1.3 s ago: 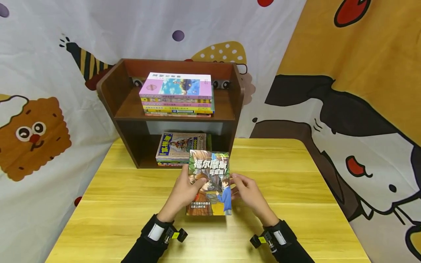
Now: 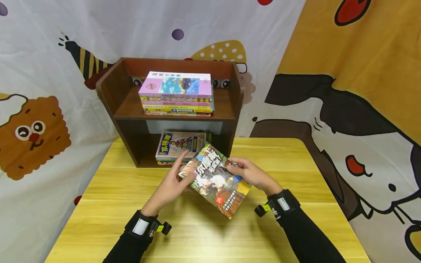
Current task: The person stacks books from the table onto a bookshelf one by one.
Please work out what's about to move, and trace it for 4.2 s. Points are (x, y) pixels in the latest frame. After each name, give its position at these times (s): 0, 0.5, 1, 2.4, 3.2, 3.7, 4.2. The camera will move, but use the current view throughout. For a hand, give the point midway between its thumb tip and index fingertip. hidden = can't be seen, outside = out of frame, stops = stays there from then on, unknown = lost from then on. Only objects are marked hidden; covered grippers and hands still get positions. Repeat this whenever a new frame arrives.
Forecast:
Sherlock Holmes illustrated book: (214, 180) (213, 179) (207, 167) (190, 164) (183, 153) (181, 148) (181, 145)
left hand: (194, 162) (194, 165) (185, 160) (171, 161) (167, 157) (161, 158) (163, 158)
right hand: (226, 168) (220, 165) (236, 150) (219, 164) (204, 156) stops

